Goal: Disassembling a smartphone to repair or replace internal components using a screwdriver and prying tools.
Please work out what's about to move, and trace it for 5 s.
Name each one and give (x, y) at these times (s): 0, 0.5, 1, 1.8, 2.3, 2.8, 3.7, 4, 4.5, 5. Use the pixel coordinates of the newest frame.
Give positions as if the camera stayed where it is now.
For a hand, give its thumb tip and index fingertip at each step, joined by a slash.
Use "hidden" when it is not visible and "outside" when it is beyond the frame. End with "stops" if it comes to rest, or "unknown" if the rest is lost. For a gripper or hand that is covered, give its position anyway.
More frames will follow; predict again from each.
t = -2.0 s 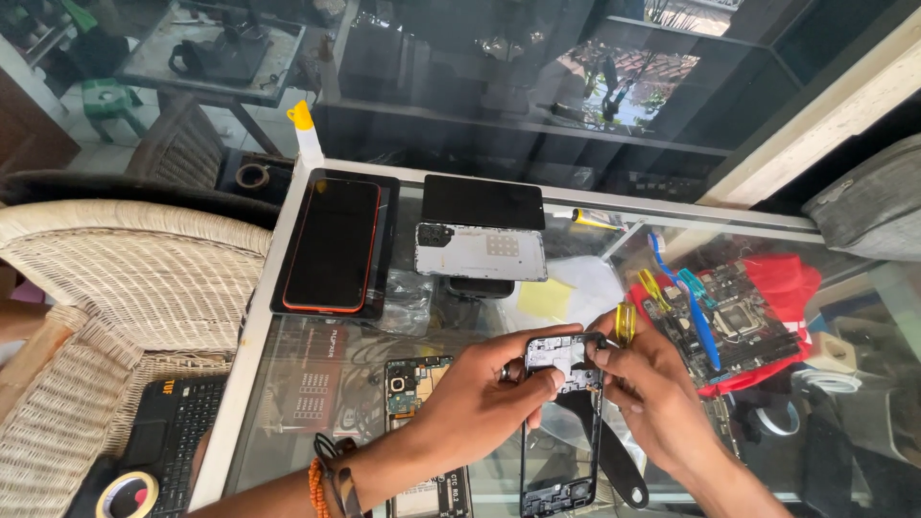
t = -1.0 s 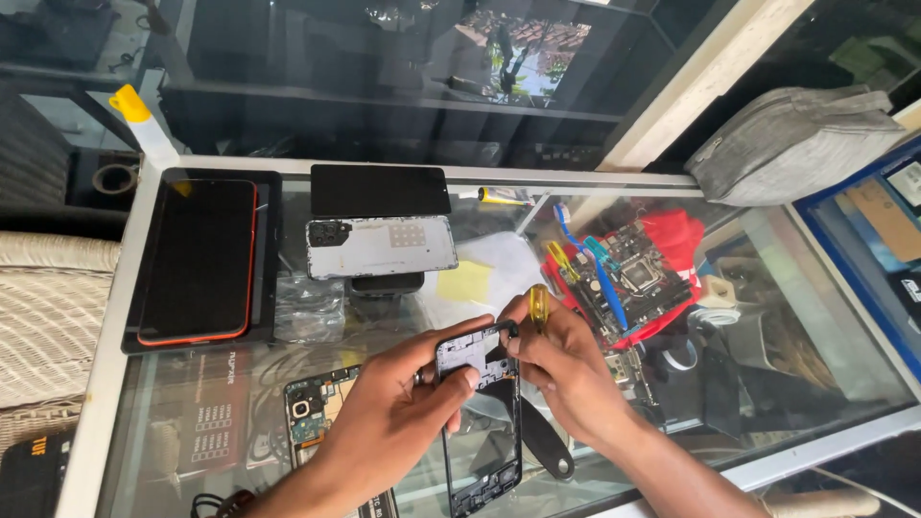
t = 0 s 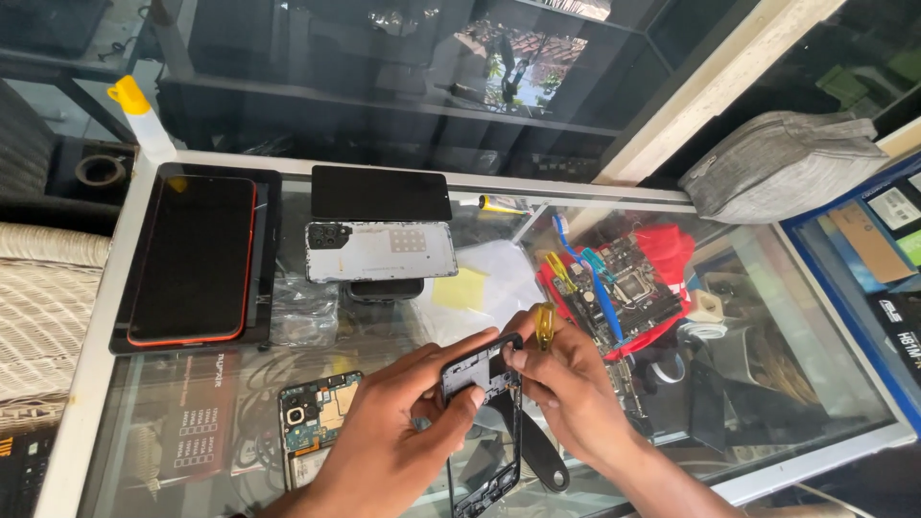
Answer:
black phone midframe: (482, 427) (484, 430) (486, 429) (518, 360) (498, 414) (494, 435) (527, 339) (577, 303) (608, 280) (633, 263)
yellow-handled screwdriver: (545, 325) (546, 328) (546, 331) (575, 289) (548, 309) (530, 315) (570, 260) (630, 241) (673, 236) (705, 225)
left hand: (478, 393)/(496, 331) (480, 395)/(499, 336) (481, 396)/(500, 336) (451, 394)/(476, 332) (475, 367)/(489, 328) (478, 372)/(497, 351) (429, 307)/(467, 306) (432, 362)/(450, 341) (448, 368)/(436, 376) (521, 310)/(515, 322)
right hand: (513, 358)/(520, 344) (514, 361)/(525, 345) (516, 364)/(528, 348) (555, 320)/(550, 304) (545, 340)/(531, 329) (520, 350)/(516, 340) (540, 281)/(544, 272) (604, 253)/(610, 243) (649, 230)/(642, 222) (680, 224)/(673, 216)

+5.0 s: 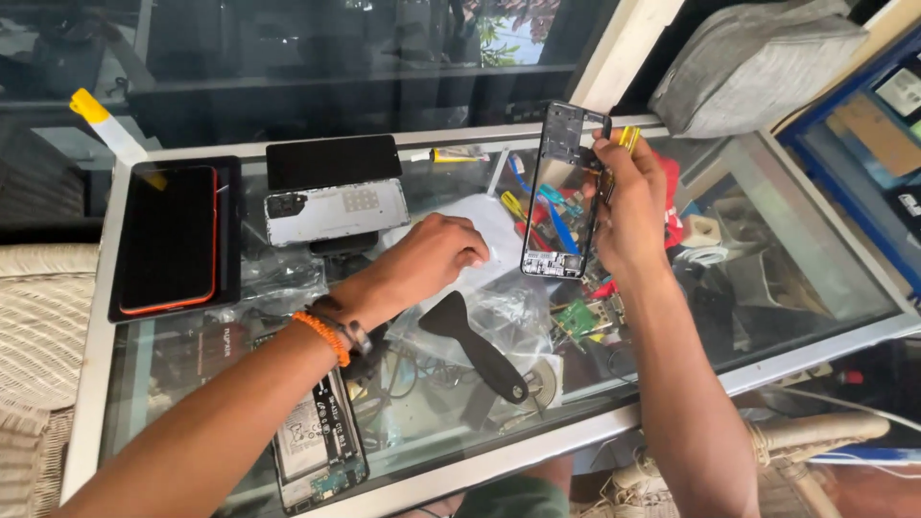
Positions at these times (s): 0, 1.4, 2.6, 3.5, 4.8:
black phone midframe: (566, 191) (571, 192) (578, 193) (561, 199) (457, 266)
yellow-handled screwdriver: (626, 141) (624, 148) (636, 141) (614, 149) (520, 201)
black plastic scraper: (473, 345) (489, 360) (197, 195) (172, 244) (172, 244)
opened phone body with battery and circuit board: (311, 422) (311, 422) (311, 422) (278, 396) (172, 414)
left hand: (478, 256)/(473, 267) (445, 344)/(480, 336) (206, 221)/(165, 204) (327, 411)/(247, 366) (428, 270)/(456, 244)
right hand: (601, 144)/(596, 138) (601, 150)/(611, 150) (610, 144)/(622, 142) (588, 152)/(600, 153) (489, 216)/(502, 220)

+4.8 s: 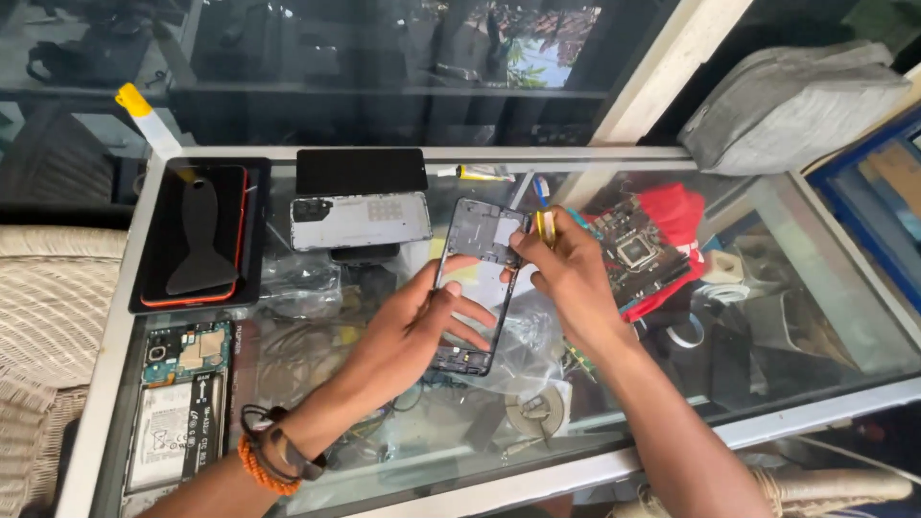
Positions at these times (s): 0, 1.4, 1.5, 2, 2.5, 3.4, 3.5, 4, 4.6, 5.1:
black phone midframe: (476, 286) (496, 355) (496, 360) (507, 357) (499, 356) (493, 365) (492, 360) (495, 359) (489, 353) (491, 343)
yellow-handled screwdriver: (545, 226) (520, 255) (523, 261) (531, 276) (531, 271) (543, 309) (544, 307) (542, 309) (536, 296) (533, 290)
left hand: (448, 289)/(478, 264) (463, 308)/(492, 292) (466, 311)/(497, 301) (475, 325)/(506, 318) (472, 325)/(495, 320) (468, 316)/(490, 309) (467, 314)/(490, 307) (469, 318)/(493, 304) (451, 305)/(492, 302) (445, 298)/(525, 355)
right hand: (513, 239)/(525, 244) (508, 286)/(501, 273) (510, 292)/(507, 284) (522, 305)/(515, 298) (518, 306)/(512, 292) (517, 328)/(512, 282) (518, 334)/(513, 282) (512, 341)/(504, 284) (553, 292)/(516, 281) (522, 315)/(503, 316)

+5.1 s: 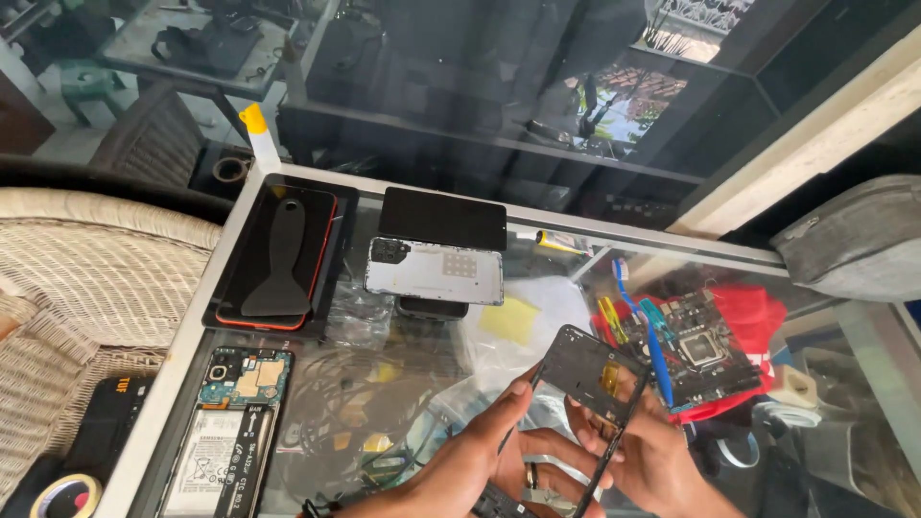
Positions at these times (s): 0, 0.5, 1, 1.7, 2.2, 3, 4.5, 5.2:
black phone midframe: (561, 432) (579, 434) (602, 443) (521, 386) (518, 372) (521, 375) (532, 360) (594, 369)
yellow-handled screwdriver: (612, 381) hidden hidden (640, 348) (619, 349) (619, 354) (589, 425) (692, 357)
left hand: (527, 376)/(601, 461) (534, 385)/(594, 391) (537, 398)/(580, 396) (484, 337)/(520, 337) (483, 327)/(519, 321) (487, 328)/(516, 322) (493, 354)/(507, 306) (520, 395)/(520, 338)
right hand: (596, 406)/(572, 399) (591, 403)/(583, 386) (594, 429)/(567, 405) (611, 371)/(618, 351) (600, 370)/(599, 350) (602, 365)/(593, 362) (551, 436)/(561, 431) (660, 357)/(670, 358)

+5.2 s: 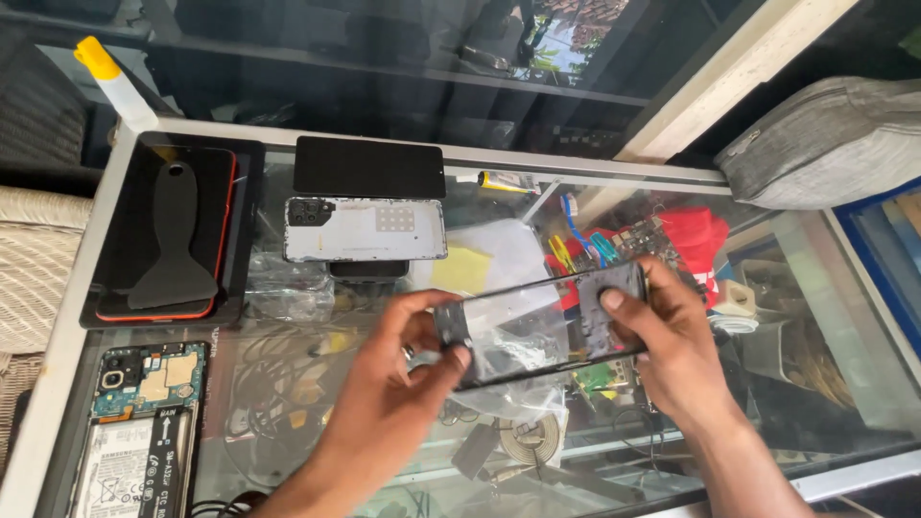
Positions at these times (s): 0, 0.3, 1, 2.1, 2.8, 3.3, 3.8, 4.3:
black phone midframe: (541, 325) (503, 353) (481, 414) (459, 415) stops
yellow-handled screwdriver: (639, 300) (683, 263) (612, 393) (568, 418) (571, 416) (581, 414) (595, 407) (587, 404)
left hand: (465, 365)/(461, 302) (448, 337)/(453, 305) (488, 366)/(479, 359) (478, 364)/(493, 339) (481, 365)/(497, 345) (482, 366)/(499, 345) (490, 368)/(505, 350) (490, 365)/(502, 344)
right hand: (608, 303)/(618, 303) (656, 267)/(628, 247) (544, 378)/(552, 359) (517, 390)/(528, 386) (520, 381)/(532, 387) (523, 379)/(538, 386) (537, 376)/(554, 382) (528, 372)/(546, 374)

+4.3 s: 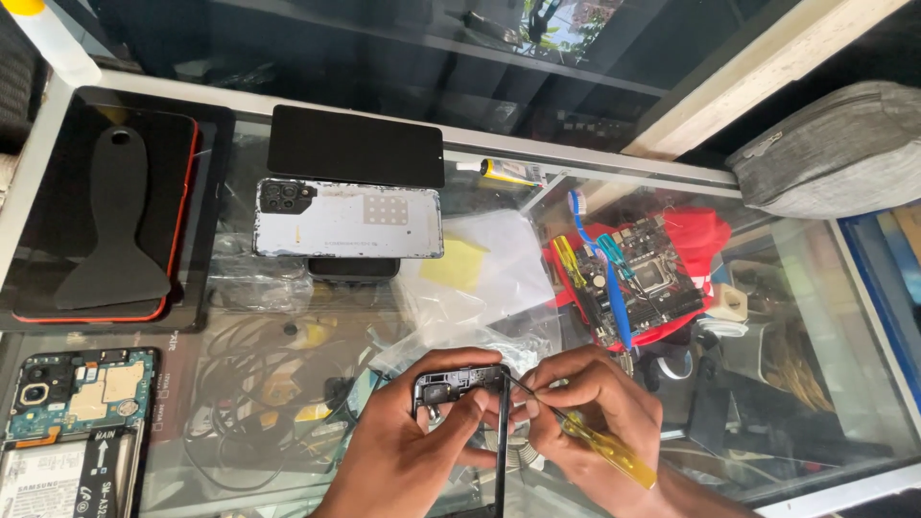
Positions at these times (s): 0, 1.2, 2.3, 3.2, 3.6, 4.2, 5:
yellow-handled screwdriver: (597, 443) (603, 426) (589, 430) (588, 432) (587, 432) (765, 333) (609, 420)
left hand: (489, 389)/(501, 363) (488, 380)/(490, 362) (484, 385)/(483, 368) (485, 390)/(486, 373) (485, 389)/(489, 376) (479, 376)/(487, 362) (482, 383)/(485, 368)
right hand: (532, 401)/(552, 406) (536, 386)/(552, 388) (526, 406)/(545, 404) (519, 405)/(547, 408) (525, 404)/(546, 405) (760, 328)/(729, 295) (548, 396)/(539, 378)

